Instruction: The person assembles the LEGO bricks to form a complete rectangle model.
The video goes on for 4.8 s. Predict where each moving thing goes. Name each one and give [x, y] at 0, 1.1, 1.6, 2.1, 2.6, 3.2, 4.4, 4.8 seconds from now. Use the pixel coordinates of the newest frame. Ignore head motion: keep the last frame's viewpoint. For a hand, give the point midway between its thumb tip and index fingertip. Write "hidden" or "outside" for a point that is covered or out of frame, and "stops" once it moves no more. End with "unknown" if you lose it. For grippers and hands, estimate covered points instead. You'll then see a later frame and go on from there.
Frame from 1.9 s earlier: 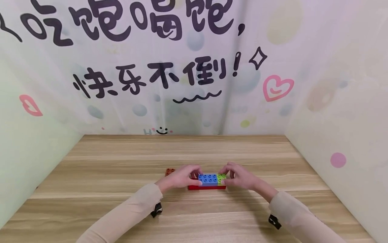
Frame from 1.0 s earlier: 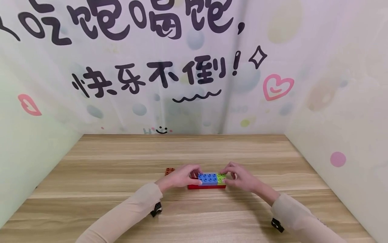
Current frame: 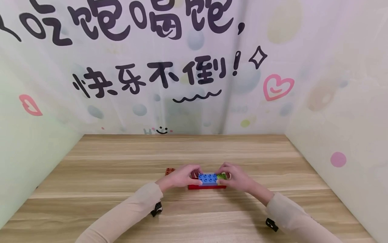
left hand: [203, 179] [202, 179] [191, 169] [180, 164] [171, 166] [171, 168] [173, 173] [173, 173]

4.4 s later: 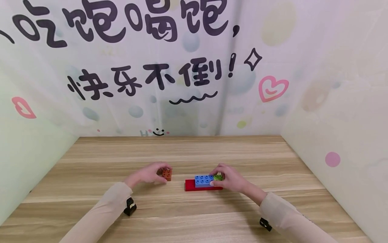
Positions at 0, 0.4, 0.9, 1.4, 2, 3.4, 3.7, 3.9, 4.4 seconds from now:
small orange LEGO brick: [166, 174] [166, 174] [166, 174] [168, 175] [171, 176] [176, 177] [177, 178] [179, 178] [181, 179]
left hand: [169, 175] [169, 175] [169, 175] [170, 175] [172, 175] [178, 177] [179, 178] [180, 179] [182, 179]

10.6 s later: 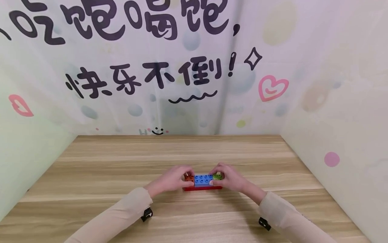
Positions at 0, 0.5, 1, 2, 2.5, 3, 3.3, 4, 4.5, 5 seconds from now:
small orange LEGO brick: [189, 180] [189, 180] [189, 180] [190, 181] [189, 180] [187, 177] [187, 175] [187, 173] [186, 171] [185, 168]
red, blue and green LEGO assembly: [203, 182] [203, 182] [203, 183] [203, 183] [203, 182] [201, 180] [201, 178] [200, 176] [200, 174] [199, 172]
left hand: [194, 181] [194, 180] [194, 180] [195, 182] [194, 180] [188, 178] [186, 179] [185, 177] [184, 176] [184, 172]
right hand: [208, 179] [209, 179] [210, 179] [211, 180] [213, 179] [212, 174] [212, 172] [209, 176] [208, 173] [207, 171]

